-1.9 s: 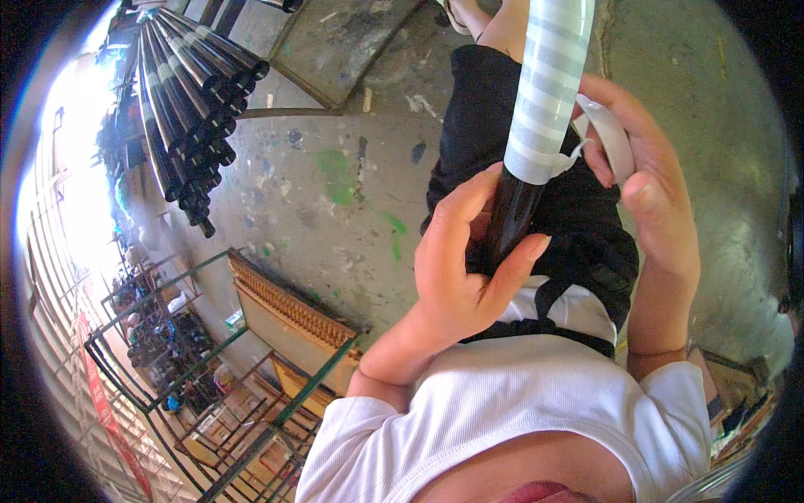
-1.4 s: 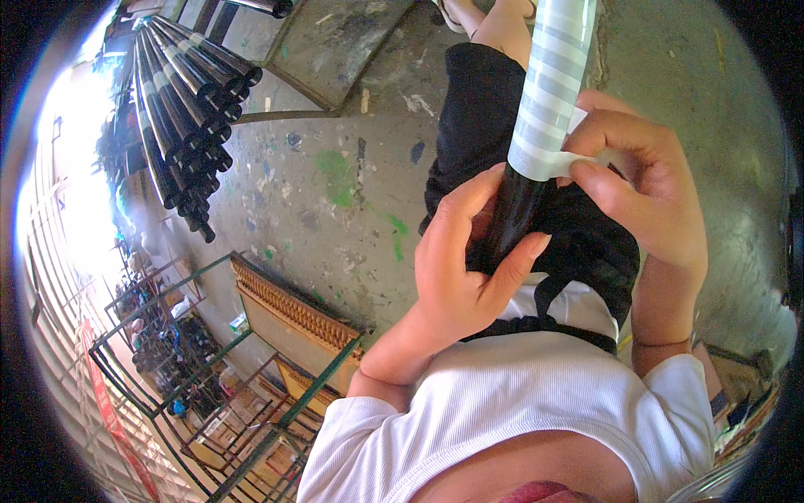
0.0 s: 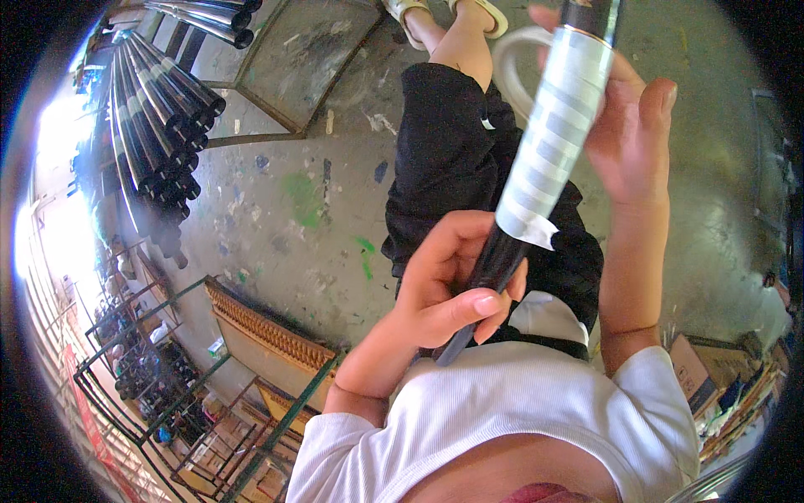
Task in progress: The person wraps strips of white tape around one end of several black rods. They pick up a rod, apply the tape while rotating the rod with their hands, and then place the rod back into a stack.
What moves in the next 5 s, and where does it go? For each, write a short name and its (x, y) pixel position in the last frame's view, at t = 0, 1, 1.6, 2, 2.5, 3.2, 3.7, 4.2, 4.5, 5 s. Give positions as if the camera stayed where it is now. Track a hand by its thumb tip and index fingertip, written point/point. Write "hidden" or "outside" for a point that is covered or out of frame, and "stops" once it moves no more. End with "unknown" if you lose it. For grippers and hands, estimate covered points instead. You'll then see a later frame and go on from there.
black rod with gold bands: (568, 94) (510, 91) (86, 155) (115, 127) (119, 124) hidden hidden hidden hidden hidden
black rod with gold bands: hidden hidden (115, 77) (115, 77) (115, 77) (115, 77) (127, 71) (46, 180) (82, 193) (377, 59)
roll of white tape: (528, 69) (539, 80) (542, 127) (527, 131) (533, 136) (513, 157) (529, 161) (502, 148) (504, 171) (516, 190)
left hand: (495, 299)/(508, 223) (475, 281)/(463, 224) (124, 162)/(128, 164) (139, 132)/(129, 152) (139, 126)/(131, 145) outside/(225, 27) (216, 31)/(203, 47) (187, 130)/(179, 96) (379, 182)/(294, 98) (500, 206)/(467, 171)
right hand: (644, 65)/(552, 33) (585, 58)/(534, 59) (541, 102)/(534, 112) (523, 106)/(522, 117) (528, 113)/(525, 122) (512, 135)/(507, 140) (527, 140)/(522, 145) (534, 160)/(509, 88) (534, 210)/(521, 104) (519, 235)/(516, 149)

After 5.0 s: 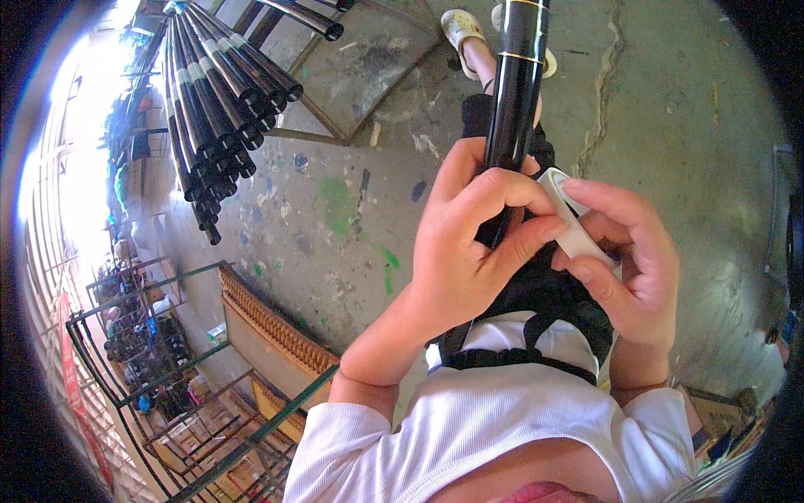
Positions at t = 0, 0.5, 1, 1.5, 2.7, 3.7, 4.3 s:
black rod with gold bands: (514, 101) (489, 136) (531, 175) (536, 181) (541, 190) (535, 199) (497, 180)
roll of white tape: (575, 221) (584, 191) (589, 219) (585, 221) (594, 237) (594, 240) (624, 267)
left hand: (558, 233)/(537, 200) (497, 227)/(448, 146) (514, 258)/(517, 211) (516, 259)/(513, 196) (518, 260)/(516, 196) (520, 271)/(496, 204) (514, 274)/(474, 235)
right hand: (573, 257)/(578, 188) (586, 207)/(587, 205) (547, 200)/(556, 220) (553, 208)/(563, 229) (562, 218)/(573, 241) (551, 235)/(565, 241) (613, 256)/(637, 264)

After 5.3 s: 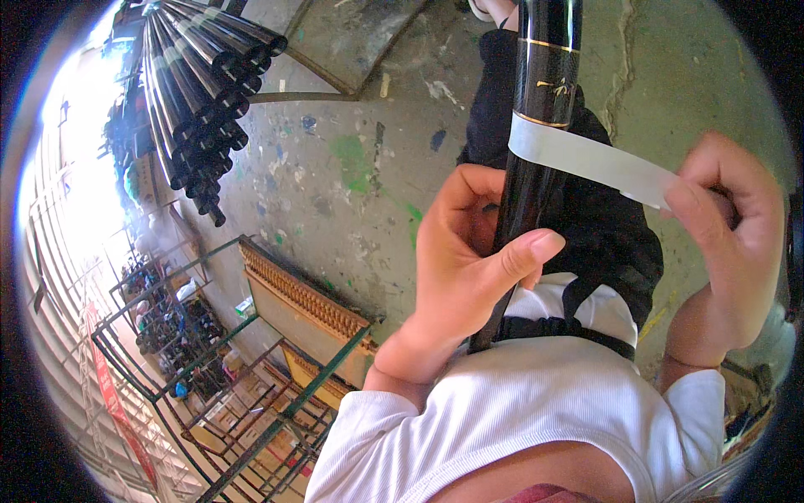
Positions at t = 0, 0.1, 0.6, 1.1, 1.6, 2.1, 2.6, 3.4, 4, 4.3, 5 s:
black rod with gold bands: (541, 119) (544, 120) (546, 125) (551, 131) (555, 135) (563, 135) (583, 140) (571, 126) (573, 120) (570, 115) (580, 105)
roll of white tape: (688, 204) (700, 231) (671, 198) (674, 195) (646, 190) (622, 181) (592, 163) (602, 167) (599, 175) (592, 177) (593, 184)
left hand: (557, 242)/(517, 191) (561, 235)/(514, 189) (539, 231)/(534, 190) (554, 241)/(533, 184) (561, 264)/(524, 170) (539, 250)/(526, 185) (554, 281)/(543, 195) (545, 246)/(510, 183) (558, 261)/(514, 186) (558, 279)/(516, 190) (551, 259)/(514, 202)
right hand: (668, 211)/(689, 218) (673, 245)/(694, 237) (653, 182)/(671, 206) (633, 176)/(650, 198) (612, 178)/(634, 197) (583, 170)/(590, 170) (589, 174)/(583, 186) (582, 180)/(579, 162) (581, 191)/(564, 158) (569, 192)/(556, 159) (574, 199)/(564, 171)

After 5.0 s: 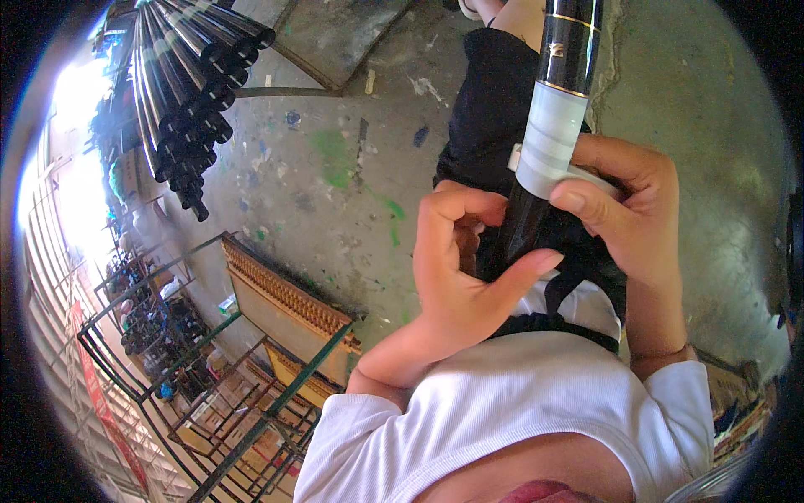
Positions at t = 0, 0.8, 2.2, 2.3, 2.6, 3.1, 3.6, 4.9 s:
black rod with gold bands: (559, 96) (562, 88) (490, 93) (492, 91) (534, 103) (568, 99) (573, 91) (574, 81)
roll of white tape: (572, 172) (547, 183) (611, 207) (609, 202) (555, 187) (553, 183) (575, 177) (604, 177)
left hand: (530, 246)/(493, 191) (519, 252)/(507, 198) (521, 216)/(461, 186) (524, 219)/(461, 184) (494, 244)/(502, 188) (520, 260)/(515, 213) (561, 289)/(513, 196) (546, 253)/(491, 207)
right hand: (553, 187)/(543, 160) (553, 198)/(536, 177) (566, 248)/(635, 253) (572, 226)/(629, 237) (534, 184)/(541, 190) (554, 200)/(539, 182) (550, 203)/(539, 171) (580, 211)/(566, 148)

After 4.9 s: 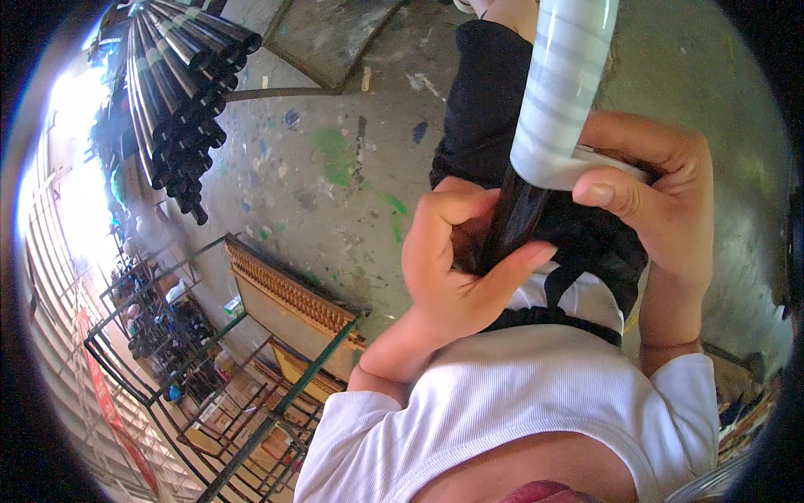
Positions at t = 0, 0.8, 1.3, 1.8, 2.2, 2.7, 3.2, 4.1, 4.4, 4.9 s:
black rod with gold bands: (564, 69) (545, 65) (529, 35) (497, 11) outside (127, 52) outside hidden hidden hidden
roll of white tape: (597, 167) (596, 160) (549, 134) (560, 144) (544, 145) (552, 136) (561, 143) (584, 149) (570, 150) (557, 110)
left hand: (540, 246)/(483, 200) (521, 240)/(524, 177) (537, 228)/(494, 157) (433, 184)/(545, 172) (214, 151)/(217, 63) (160, 49)/(155, 55) outside outside outside (375, 76)/(232, 25)
right hand: (571, 203)/(557, 138) (581, 167)/(570, 167) (552, 159)/(515, 112) (556, 93)/(530, 139) (565, 87)/(544, 123) (567, 81)/(549, 111) (574, 95)/(559, 121) (599, 104)/(581, 124) (590, 111)/(567, 127) (593, 143)/(562, 56)

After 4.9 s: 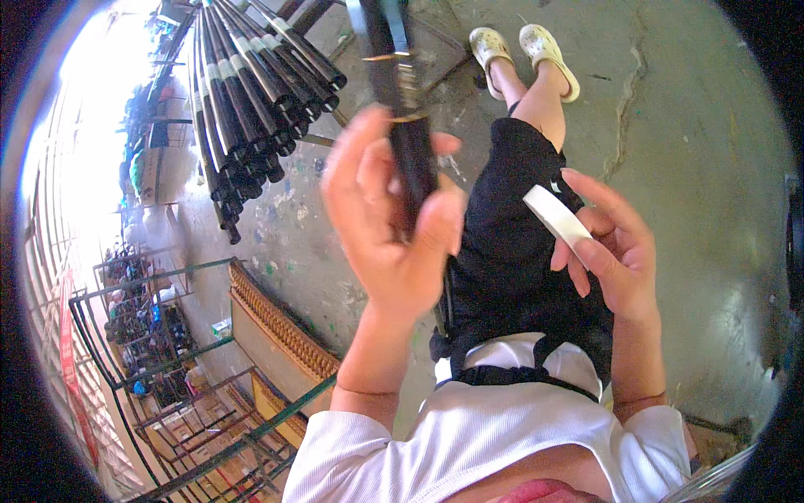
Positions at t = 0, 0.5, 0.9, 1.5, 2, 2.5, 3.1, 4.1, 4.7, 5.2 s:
black rod with gold bands: (407, 113) (524, 164) (529, 197) (559, 206) (562, 211) (566, 214) (569, 214) (568, 221) (548, 225) (515, 207)
roll of white tape: (559, 219) (573, 257) (574, 241) (582, 257) (583, 262) (584, 262) (583, 263) (585, 265) (595, 251) (629, 279)
left hand: (458, 195)/(361, 112) (546, 266)/(533, 237) (526, 269)/(480, 203) (542, 280)/(557, 241) (544, 282)/(546, 229) (545, 282)/(551, 228) (545, 291)/(544, 229) (542, 286)/(536, 232) (527, 292)/(518, 227) (519, 278)/(490, 214)
right hand: (580, 245)/(570, 177) (563, 278)/(562, 239) (583, 260)/(583, 260) (569, 226)/(577, 258) (573, 232)/(581, 264) (581, 235)/(595, 268) (583, 234)/(594, 268) (582, 244)/(595, 275) (570, 253)/(581, 251) (620, 294)/(631, 279)

